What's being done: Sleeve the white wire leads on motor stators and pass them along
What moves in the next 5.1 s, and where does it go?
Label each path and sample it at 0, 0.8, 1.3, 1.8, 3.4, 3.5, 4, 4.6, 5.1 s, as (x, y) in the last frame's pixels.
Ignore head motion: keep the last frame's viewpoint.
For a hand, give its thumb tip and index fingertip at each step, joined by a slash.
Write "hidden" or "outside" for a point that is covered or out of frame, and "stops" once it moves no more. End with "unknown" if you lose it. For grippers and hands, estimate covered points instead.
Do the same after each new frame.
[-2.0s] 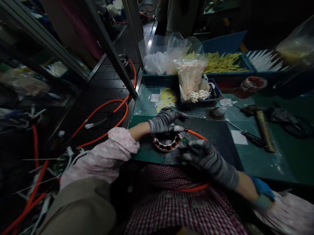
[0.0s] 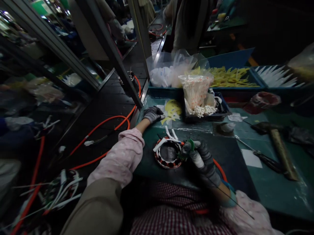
motor stator with white leads and orange cable: (168, 153) (167, 153) (166, 153) (170, 158) (172, 162) (174, 163) (183, 163) (195, 159) (193, 160)
green curved insulating piece: (184, 151) (193, 147) (163, 157) hidden hidden hidden hidden hidden hidden
right hand: (188, 151)/(186, 145) (196, 149)/(191, 144) (168, 159)/(162, 153) (174, 175)/(166, 171) (187, 177)/(177, 173) (186, 172)/(181, 163) (184, 173)/(190, 153) (197, 174)/(190, 165) (195, 171)/(194, 151)

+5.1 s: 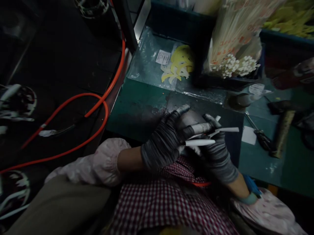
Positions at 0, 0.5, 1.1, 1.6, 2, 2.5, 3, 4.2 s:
motor stator with white leads and orange cable: (192, 129) (176, 114) (175, 111) stops
green curved insulating piece: hidden (177, 123) (183, 119) (181, 122) (181, 123) hidden hidden hidden
white cable tie: hidden hidden hidden hidden (191, 137) (177, 110) (185, 127) (182, 121)
left hand: (186, 139)/(206, 125) (173, 117)/(179, 96) (164, 128)/(177, 123) (176, 132)/(178, 122) (181, 128)/(178, 122) (182, 127)/(179, 123) (183, 128)/(180, 122) (165, 122)/(176, 122)
right hand: (189, 140)/(198, 120) (183, 115)/(175, 109) (230, 77)/(235, 73) unknown

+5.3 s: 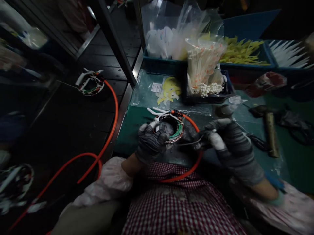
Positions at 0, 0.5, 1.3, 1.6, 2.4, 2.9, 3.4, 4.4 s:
motor stator with white leads and orange cable: (169, 127) (170, 127) (168, 129) (168, 128) (169, 127) (167, 128) (168, 128) (176, 142)
white cable tie: (189, 144) (179, 151) (171, 142) (173, 143) (170, 142) (168, 141) (169, 141) (181, 174)
small white glue bottle with nozzle: (230, 109) (230, 109) (230, 109) (230, 109) (230, 109) (230, 109) (250, 111) (192, 162)
left hand: (167, 138)/(166, 138) (171, 143)/(166, 136) (170, 143)/(164, 137) (170, 142)/(164, 137) (171, 142)/(164, 135) (143, 133)/(143, 124) (161, 119)/(161, 117) (168, 155)/(171, 137)
right hand: (212, 132)/(211, 129) (199, 164)/(189, 161) (174, 126)/(168, 126) (174, 133)/(171, 131) (166, 138)/(164, 139) (242, 118)/(246, 115) (236, 113)/(236, 115) (187, 163)/(188, 156)

